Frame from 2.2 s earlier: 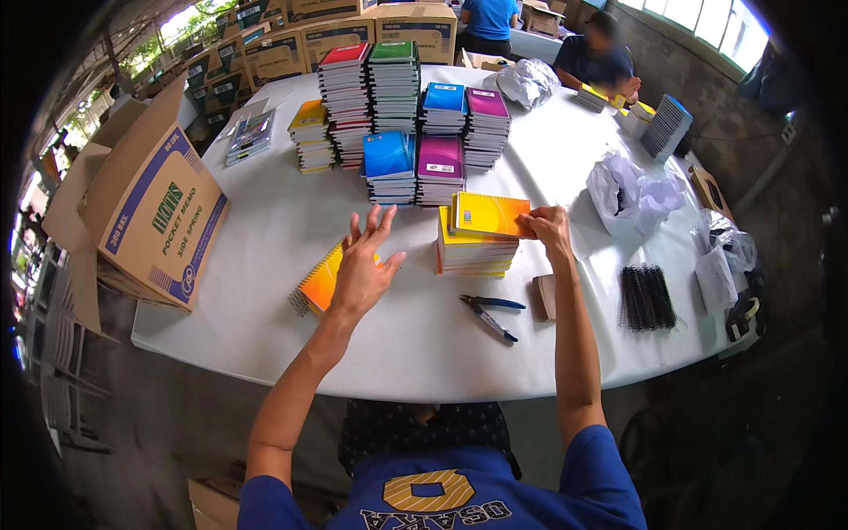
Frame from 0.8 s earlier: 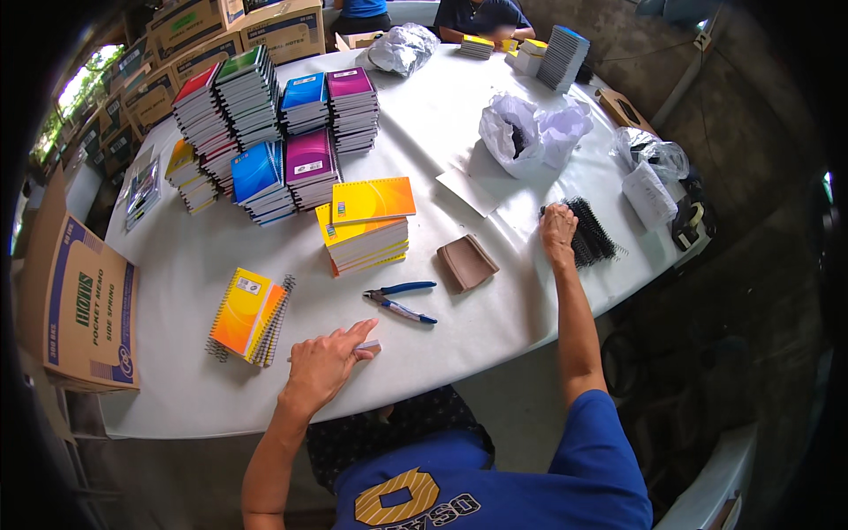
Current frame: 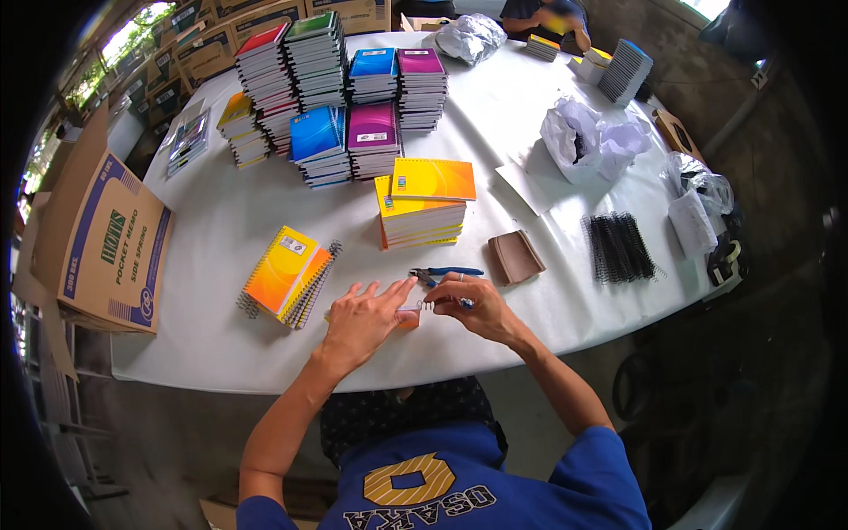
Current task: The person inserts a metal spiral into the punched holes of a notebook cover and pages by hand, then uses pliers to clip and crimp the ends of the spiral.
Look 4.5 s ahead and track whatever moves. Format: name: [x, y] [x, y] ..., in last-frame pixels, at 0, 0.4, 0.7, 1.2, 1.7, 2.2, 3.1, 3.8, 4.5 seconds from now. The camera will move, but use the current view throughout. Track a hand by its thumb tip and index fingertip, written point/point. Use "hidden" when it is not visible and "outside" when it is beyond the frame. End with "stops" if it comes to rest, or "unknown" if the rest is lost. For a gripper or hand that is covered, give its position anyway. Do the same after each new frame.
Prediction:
yellow-orange notebook: [398, 318] [393, 317] [379, 317] [394, 339] [383, 324] [377, 321] [378, 319] [380, 306] [357, 272]
blue-handled pliers: [437, 277] [437, 277] [437, 277] [437, 277] [437, 277] [437, 277] [437, 277] [446, 272] [381, 335]
brown rubber pad: [515, 257] [515, 257] [515, 257] [504, 249] [433, 301] [408, 304] [370, 299] [521, 252] [521, 252]
black metal spiral: [437, 305] [437, 303] [438, 311] [449, 351] [448, 332] [435, 313] [388, 312] [378, 294] [366, 274]
left hand: [407, 318]/[413, 276] [410, 318]/[415, 274] [419, 324]/[426, 286] [422, 351]/[434, 299] [411, 335]/[403, 266] [387, 328]/[382, 264] [369, 321]/[333, 263] [368, 315]/[368, 284] [359, 301]/[342, 263]
right hand: [435, 310]/[428, 299] [436, 314]/[431, 297] [437, 314]/[432, 301] [519, 271]/[504, 251] [463, 294]/[438, 296] [428, 295]/[414, 295] [391, 299]/[385, 296] [450, 292]/[447, 260] [400, 326]/[383, 334]

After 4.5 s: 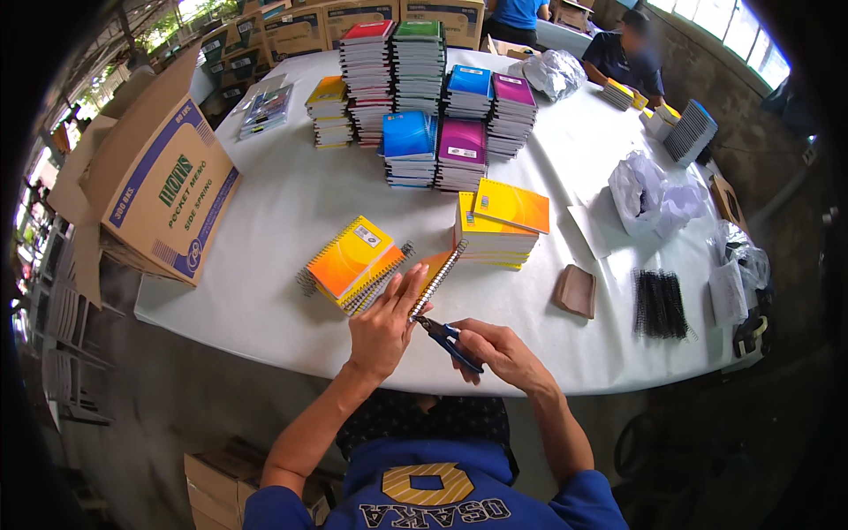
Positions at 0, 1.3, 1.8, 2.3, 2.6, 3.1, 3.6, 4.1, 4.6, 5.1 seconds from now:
yellow-orange notebook: [432, 276] [354, 259] stops
yellow-orange notebook: [511, 205] [453, 313] [442, 322] [444, 326] [442, 325] [444, 326] [442, 324] [445, 335] [449, 329] [449, 329]
blue-handled pliers: [448, 339] hidden [504, 314] stops
brown rubber pad: [575, 291] [575, 291] [575, 291] [575, 291] [575, 291] [575, 291] [575, 291] [575, 291] [498, 316] [484, 311]
black metal spiral: [439, 280] [374, 267] stops
black metal spiral: hidden hidden hidden hidden [624, 255] [511, 314] [498, 323] [503, 335] [509, 347] [491, 327]
left hand: [425, 304]/[421, 264] [437, 313]/[393, 253] [462, 326]/[471, 285] [456, 323]/[472, 286] [468, 328]/[471, 285] [463, 327]/[475, 288] [467, 328]/[477, 287] [472, 358]/[479, 330] [453, 335]/[468, 279] [457, 339]/[466, 281]
right hand: [462, 336]/[441, 339] [495, 318]/[497, 308] [471, 333]/[476, 311] [644, 281]/[645, 275] [628, 261]/[627, 253] [494, 323]/[493, 310] [494, 329]/[492, 318] [574, 321]/[569, 281] [515, 326]/[492, 313] [500, 325]/[478, 311]

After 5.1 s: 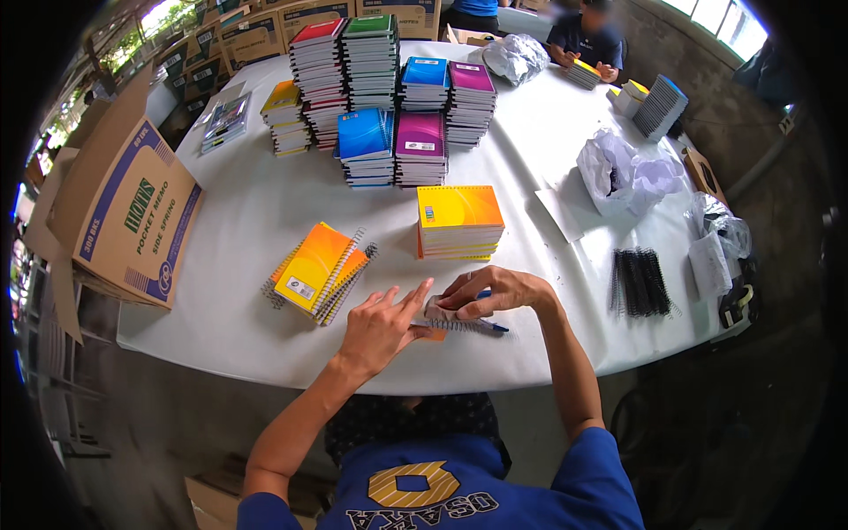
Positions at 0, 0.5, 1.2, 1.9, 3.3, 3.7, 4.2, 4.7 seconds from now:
yellow-orange notebook: [419, 330] [413, 329] [406, 326] [405, 325] [397, 285] [343, 260] [310, 263] [310, 270]
blue-handled pliers: [477, 311] [477, 311] [477, 311] [477, 311] [431, 334] [465, 304] stops
brown rubber pad: [450, 310] [441, 310] [427, 307] [400, 305] [538, 290] stops
black metal spiral: [461, 325] [472, 328] [440, 321] [415, 323] [408, 289] [324, 247] [291, 248] [292, 259]
left hand: [428, 339]/[431, 280] [411, 337]/[410, 285] [406, 328]/[360, 260] [403, 329]/[355, 264] [392, 316]/[388, 275] [300, 257]/[317, 215] [306, 259]/[310, 233] [300, 256]/[299, 220]
right hand: [469, 322]/[447, 310] [458, 321]/[439, 306] [450, 320]/[425, 306] [417, 318]/[400, 304] [429, 341]/[420, 331] [374, 296]/[371, 254] [372, 293]/[376, 290] [421, 234]/[425, 228]

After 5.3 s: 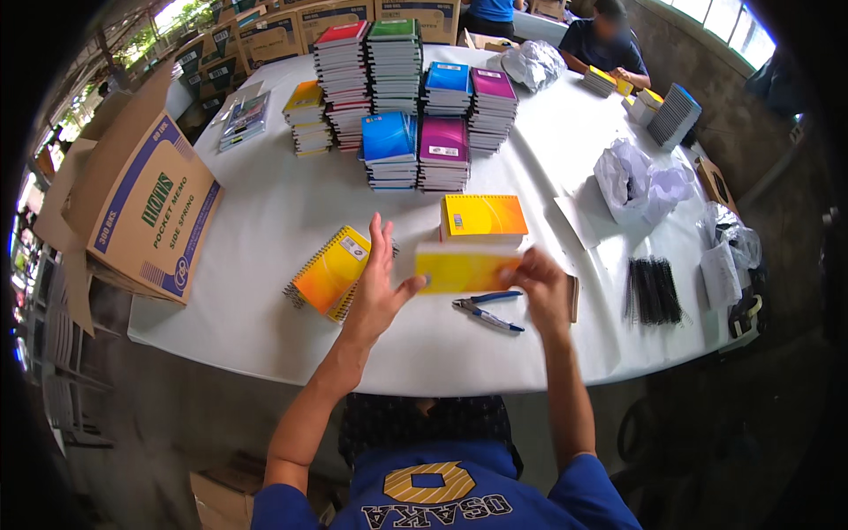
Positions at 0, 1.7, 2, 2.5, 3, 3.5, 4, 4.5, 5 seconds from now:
yellow-orange notebook: [468, 269] [442, 321] [439, 320] [435, 326] [443, 327] [443, 322] [435, 318] stops
brown rubber pad: [568, 298] [568, 298] [568, 298] [568, 298] [481, 320] [481, 301] [459, 300] [442, 294] [433, 292]
black metal spiral: hidden [504, 312] [492, 316] [482, 333] [511, 332] [502, 325] [471, 316] [455, 315] [443, 306]
left hand: [430, 277]/[375, 215] [463, 327]/[471, 286] [461, 327]/[473, 285] [469, 339]/[483, 304] [450, 337]/[461, 277] [441, 327]/[447, 272] [431, 321]/[433, 263] [425, 316]/[384, 250] [422, 311]/[386, 249]
right hand: [505, 275]/[508, 270] [494, 317]/[488, 302] [491, 323]/[483, 311] [499, 337]/[492, 318] [495, 323]/[478, 311] [502, 310]/[476, 301] [482, 304]/[462, 297] [467, 302]/[448, 293] [453, 301]/[445, 292]

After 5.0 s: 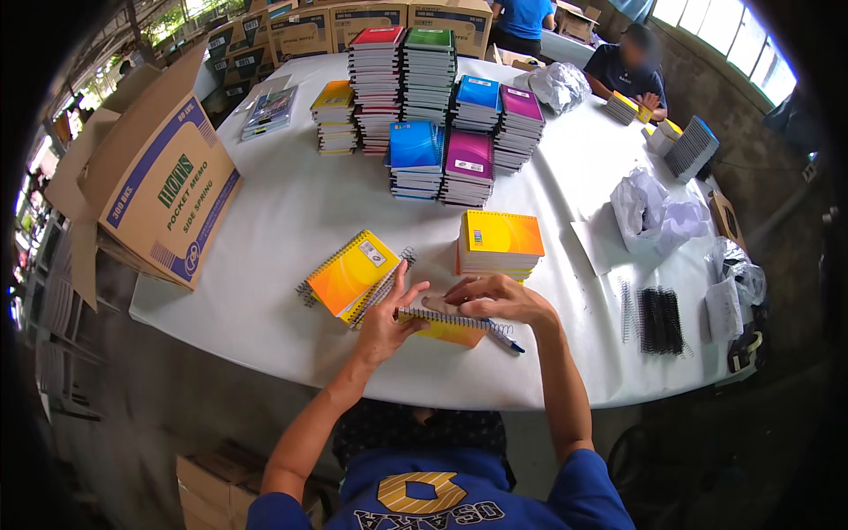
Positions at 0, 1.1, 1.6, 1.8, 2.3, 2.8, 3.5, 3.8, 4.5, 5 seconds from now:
yellow-orange notebook: [443, 327] [440, 318] [435, 294] [434, 292] [401, 250] [358, 268] [351, 269] stops
yellow-orange notebook: [504, 233] [504, 233] [504, 233] [504, 233] [504, 233] [504, 233] [514, 244] [451, 337] stops
blue-handled pliers: [498, 333] [500, 318] [461, 347] [456, 349] [496, 316] stops
brown rubber pad: [448, 305] [581, 310] stops
black metal spiral: [454, 319] [441, 309] [441, 295] [441, 294] [411, 258] [344, 249] [333, 252] stops
black metal spiral: hidden hidden hidden hidden hidden hidden hidden hidden [626, 289] [541, 312]
left hand: [431, 321]/[401, 257] [430, 334]/[427, 299] [434, 320]/[429, 285] [433, 318]/[428, 283] [406, 287]/[403, 243] [350, 318]/[356, 276] [428, 289]/[397, 224] [439, 340]/[406, 276] [461, 349]/[475, 317] [463, 343]/[481, 304]
right hand: [464, 315]/[455, 305] [501, 332]/[506, 306] [454, 367]/[457, 335] [456, 363]/[453, 337] [503, 316]/[493, 310] [500, 289]/[503, 270] [533, 252]/[539, 244] [459, 344]/[464, 335] [620, 287]/[628, 286] [550, 319]/[541, 302]

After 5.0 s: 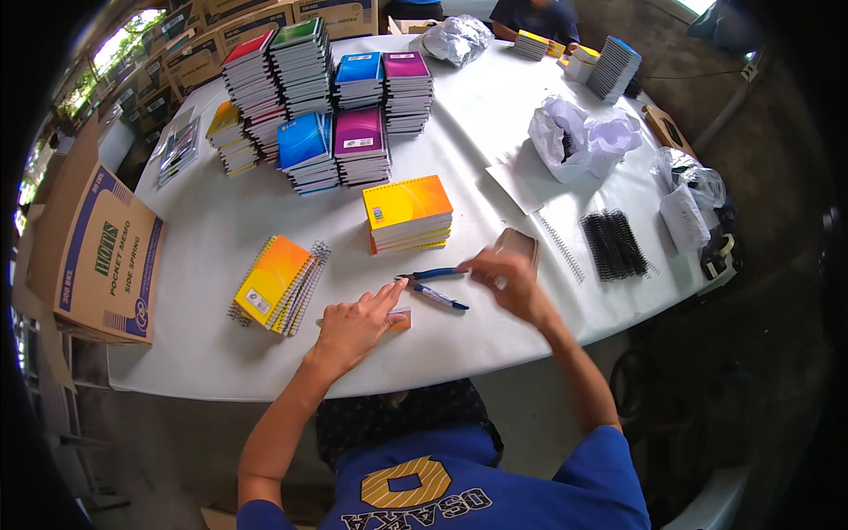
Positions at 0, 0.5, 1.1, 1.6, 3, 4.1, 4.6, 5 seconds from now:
yellow-orange notebook: [384, 319] [385, 318] [366, 328] [376, 326] [375, 336] [361, 328] [368, 327] [371, 327]
brown rubber pad: [518, 249] [518, 249] [518, 249] [412, 308] [418, 304] [386, 305] [366, 314] [359, 312]
black metal spiral: [474, 269] [434, 308] [434, 320] [441, 319] [442, 330] [411, 316] [403, 327] [393, 319]
left hand: [400, 321]/[406, 277] [401, 319]/[406, 278] [412, 339]/[418, 302] [388, 335]/[384, 275] [373, 343]/[386, 295] [368, 332]/[324, 265] [368, 331]/[314, 271] [366, 330]/[312, 272]
right hand: [486, 274]/[470, 259] [441, 313]/[429, 307] [453, 309]/[447, 290] [430, 317]/[409, 303] [441, 311]/[414, 296] [410, 314]/[385, 303] [406, 313]/[375, 306] [391, 310]/[364, 304]

